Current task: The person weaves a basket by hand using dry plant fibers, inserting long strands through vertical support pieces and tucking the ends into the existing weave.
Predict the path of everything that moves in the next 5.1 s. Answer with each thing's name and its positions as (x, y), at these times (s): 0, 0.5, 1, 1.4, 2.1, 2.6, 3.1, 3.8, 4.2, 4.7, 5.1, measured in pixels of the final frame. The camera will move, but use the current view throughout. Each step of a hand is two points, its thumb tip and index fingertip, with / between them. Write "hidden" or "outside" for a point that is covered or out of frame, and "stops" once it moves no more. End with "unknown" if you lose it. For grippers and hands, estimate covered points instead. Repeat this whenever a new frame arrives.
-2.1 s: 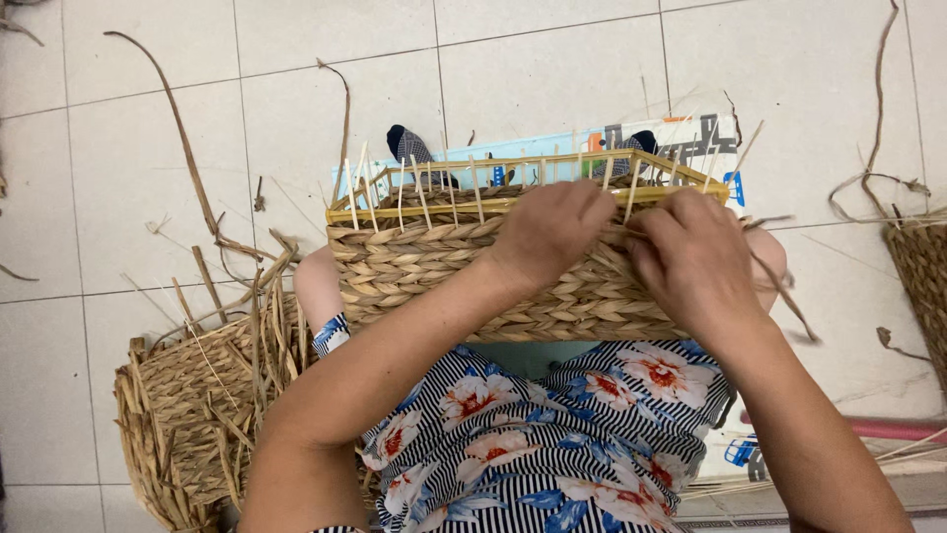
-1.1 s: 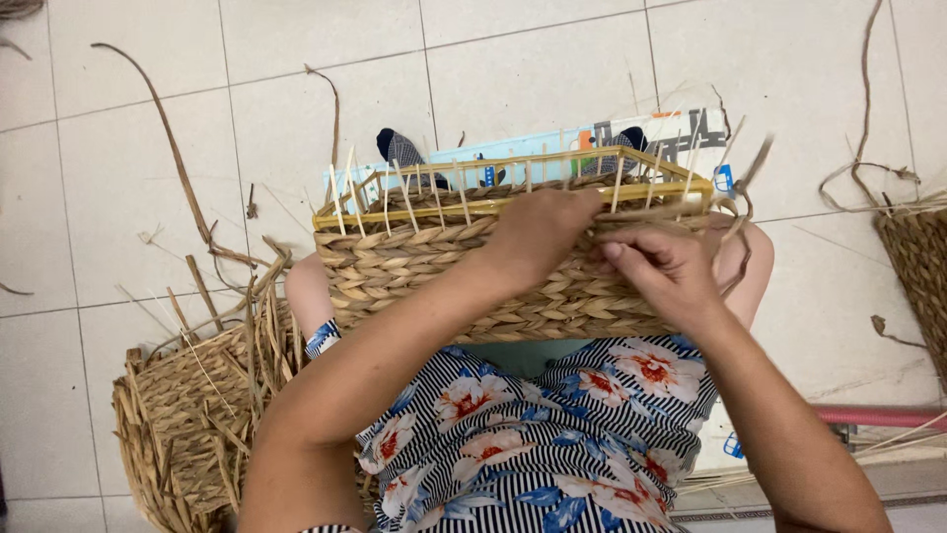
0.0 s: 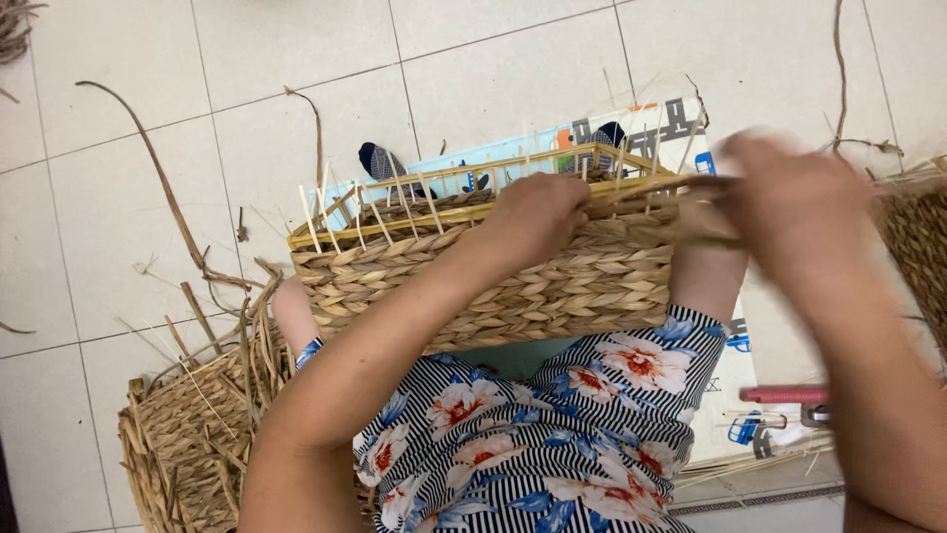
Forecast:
pair of dry weaving strands: (688, 190) (661, 245) (613, 216) (634, 233) (656, 215) (672, 173) (642, 234) (650, 223) (686, 167) (708, 204) (661, 234)
left hand: (583, 225)/(579, 220) (577, 227)/(578, 216) (577, 217)/(575, 214) (588, 205)/(576, 204) (607, 228)/(604, 212) (589, 216)/(587, 209) (609, 207)/(595, 216) (617, 207)/(620, 205) (622, 215)/(612, 223) (643, 213)/(638, 207) (641, 211)/(625, 221)
right hand: (709, 188)/(726, 174) (585, 229)/(585, 215) (624, 222)/(629, 202) (662, 248)/(684, 241) (667, 224)/(669, 218) (625, 207)/(611, 207) (655, 222)/(664, 208) (655, 257)/(663, 240) (658, 222)/(658, 208) (660, 233)/(655, 230) (669, 228)/(678, 219)

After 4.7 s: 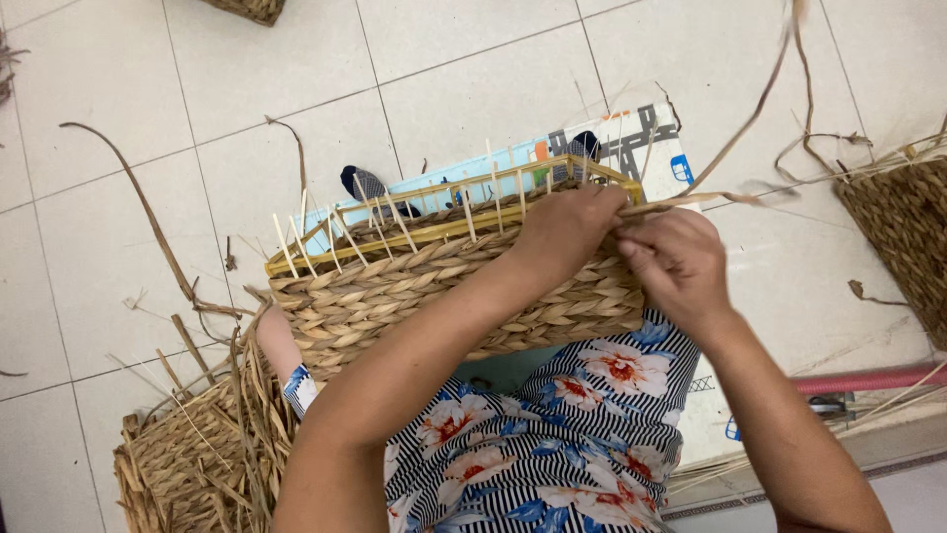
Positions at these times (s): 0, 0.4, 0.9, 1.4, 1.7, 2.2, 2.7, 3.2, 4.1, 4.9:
pair of dry weaving strands: (678, 200) (637, 232) (640, 225) (690, 175) (698, 184) (667, 216) (622, 253) (653, 218) (735, 200) (671, 222)
left hand: (617, 212)/(612, 207) (615, 211)/(601, 222) (616, 210)/(612, 213) (621, 206)/(613, 209) (621, 209)/(625, 200) (616, 191)/(622, 176) (608, 206)/(610, 184) (607, 207)/(599, 186) (650, 185)/(660, 181) (637, 228)/(635, 224)
right hand: (634, 231)/(630, 228) (643, 225)/(652, 216) (641, 249)/(651, 235) (631, 237)/(642, 228) (652, 202)/(653, 196) (638, 195)/(632, 193) (636, 202)/(634, 203) (667, 186)/(670, 175) (855, 181)/(827, 184) (678, 221)/(679, 217)

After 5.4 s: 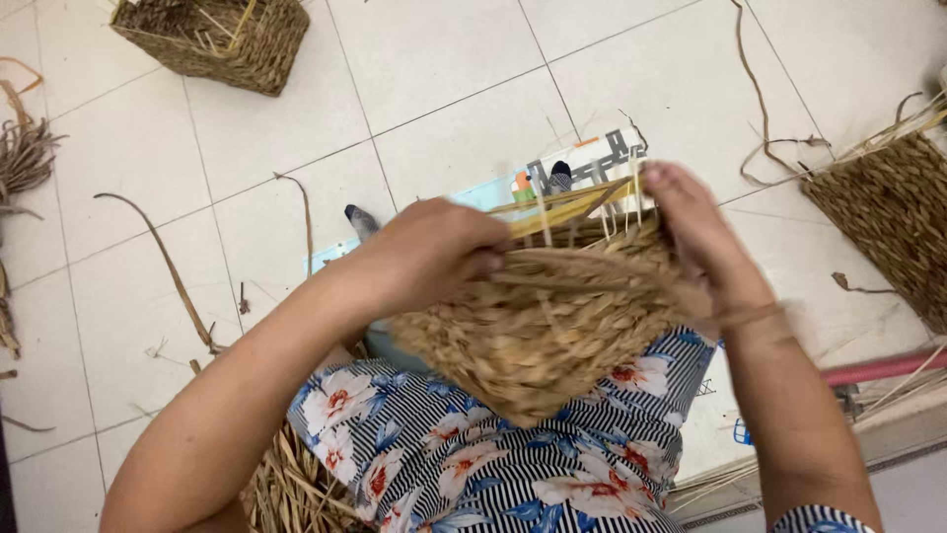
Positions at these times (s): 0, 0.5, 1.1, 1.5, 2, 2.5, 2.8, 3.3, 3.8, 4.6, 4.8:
partly woven basket with yellow frame: (521, 303) (482, 290) (499, 287) (493, 286) (487, 283) stops
pair of dry weaving strands: (592, 269) (445, 295) (440, 290) (435, 279) (423, 294) (431, 295) stops
long flat tan fiber strand: hidden hidden hidden hidden hidden hidden hidden (209, 422) (248, 405) (474, 341) (515, 384)
left hand: (493, 262)/(492, 262) (385, 305)/(389, 296) (399, 306)/(400, 294) (411, 302)/(408, 296) (410, 315)/(407, 294) (328, 427)/(327, 441) (384, 445)/(372, 428) (232, 444)/(234, 453) (277, 410)/(278, 413) (380, 362)/(379, 353) (417, 370)/(422, 356)
right hand: (655, 170)/(645, 163) (549, 240)/(563, 213) (547, 238)/(571, 209) (486, 292)/(498, 269) (436, 297)/(437, 293) (557, 263)/(536, 294) (485, 339)/(477, 353) (491, 345)/(485, 344) (403, 393)/(394, 382) (525, 408)/(513, 379) (461, 392)/(447, 342)

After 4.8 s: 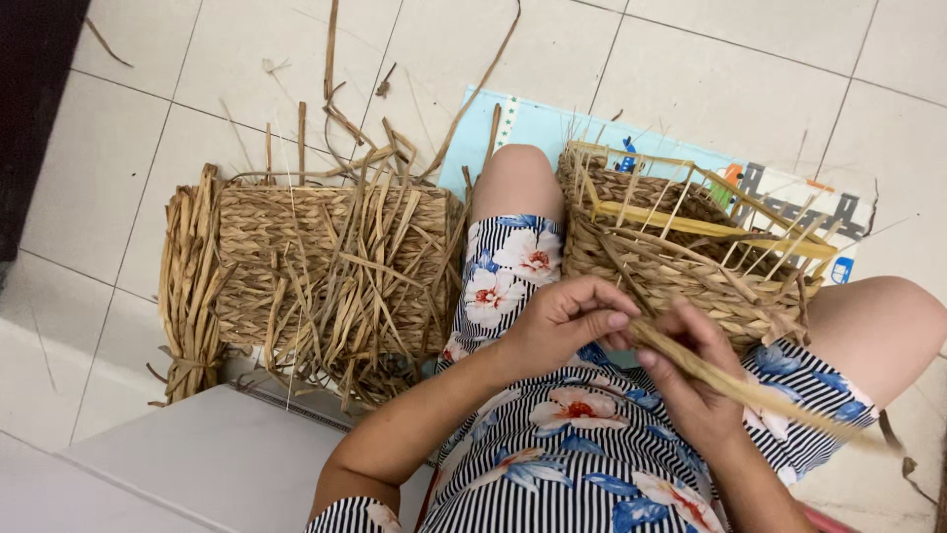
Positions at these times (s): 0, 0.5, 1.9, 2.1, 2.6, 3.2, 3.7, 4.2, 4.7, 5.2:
pair of dry weaving strands: (703, 262) (705, 226) hidden hidden hidden hidden hidden hidden hidden hidden
long flat tan fiber strand: (740, 389) (698, 372) (766, 280) (778, 275) (790, 309) (815, 280) (845, 288) (804, 326) (830, 326) (845, 311)
left hand: (616, 308)/(630, 299) (590, 228)/(590, 215) (602, 229)/(609, 223) (602, 235)/(606, 229) (615, 232)/(611, 228) (594, 235)/(596, 222) (600, 229)/(596, 230) (613, 227)/(605, 220) (616, 245)/(619, 237) (628, 229)/(617, 225)
right hand: (636, 352)/(655, 298) (609, 282)/(618, 271) (607, 275)/(619, 272) (646, 252)/(653, 230) (632, 267)/(633, 269) (610, 243)/(600, 244) (647, 248)/(657, 219) (651, 268)/(650, 269) (688, 258)/(683, 249) (676, 272)/(686, 238)

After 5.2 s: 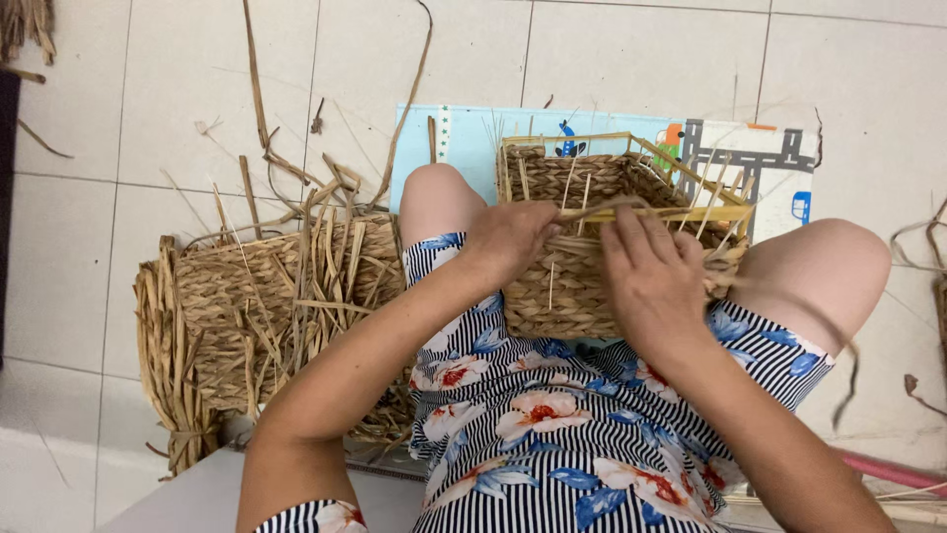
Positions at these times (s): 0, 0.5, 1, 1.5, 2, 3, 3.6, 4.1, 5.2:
long flat tan fiber strand: (725, 281) (731, 284) (691, 280) (597, 303) (568, 318) (568, 318) (568, 318) hidden hidden
long thin tan fiber strand: hidden hidden hidden hidden hidden (367, 273) (595, 277) (753, 312) (759, 261)
left hand: (562, 223)/(553, 220) (552, 240)/(552, 234) (543, 234)/(545, 225) (568, 227)/(557, 225) (340, 244)/(346, 244) (371, 263)/(387, 269) (363, 247)/(364, 242) (560, 278)/(563, 271) (562, 225)/(562, 216)
right hand: (613, 256)/(615, 222) (613, 237)/(611, 233) (572, 252)/(566, 261) (600, 249)/(615, 248) (618, 238)/(639, 235) (473, 316)/(475, 257) (757, 307)/(774, 299) (638, 313)/(647, 273) (587, 292)/(604, 268)

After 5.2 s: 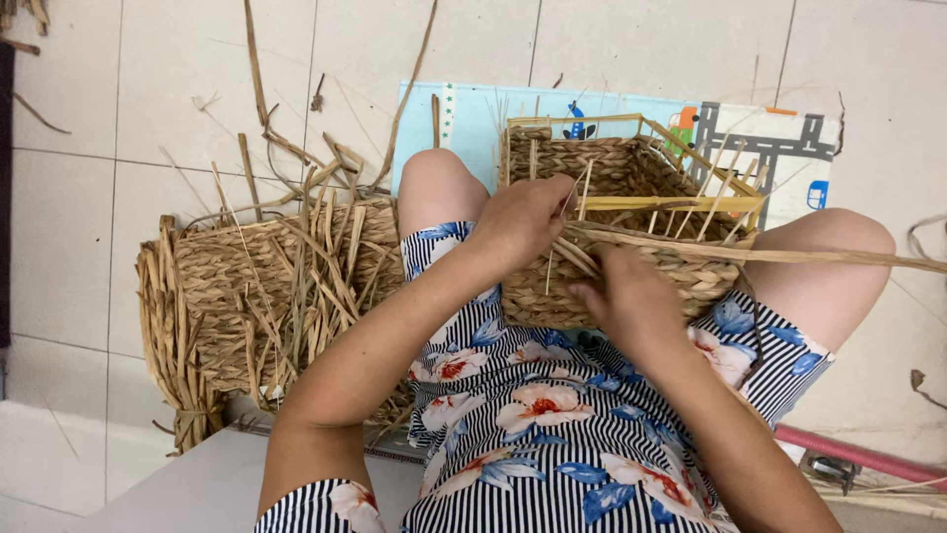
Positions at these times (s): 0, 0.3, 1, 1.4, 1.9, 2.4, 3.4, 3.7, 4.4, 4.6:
long thin tan fiber strand: (762, 255) (791, 255) (714, 214) (717, 312) (645, 380) (678, 346) (687, 339) (682, 338) (689, 343) (697, 346)
left hand: (561, 216)/(561, 206) (568, 228)/(567, 219) (564, 223)/(559, 213) (561, 224)/(571, 213) (550, 230)/(548, 217) (553, 227)/(551, 215) (544, 218)/(539, 205) (550, 221)/(544, 207) (553, 216)/(546, 204) (548, 208)/(549, 197)
right hand: (585, 285)/(603, 260) (611, 217)/(624, 212) (588, 252)/(595, 252) (600, 236)/(603, 230) (580, 238)/(588, 231) (585, 208)/(566, 187) (575, 184)/(560, 172) (675, 96)/(662, 59) (775, 94)/(784, 151) (830, 69)/(840, 92)

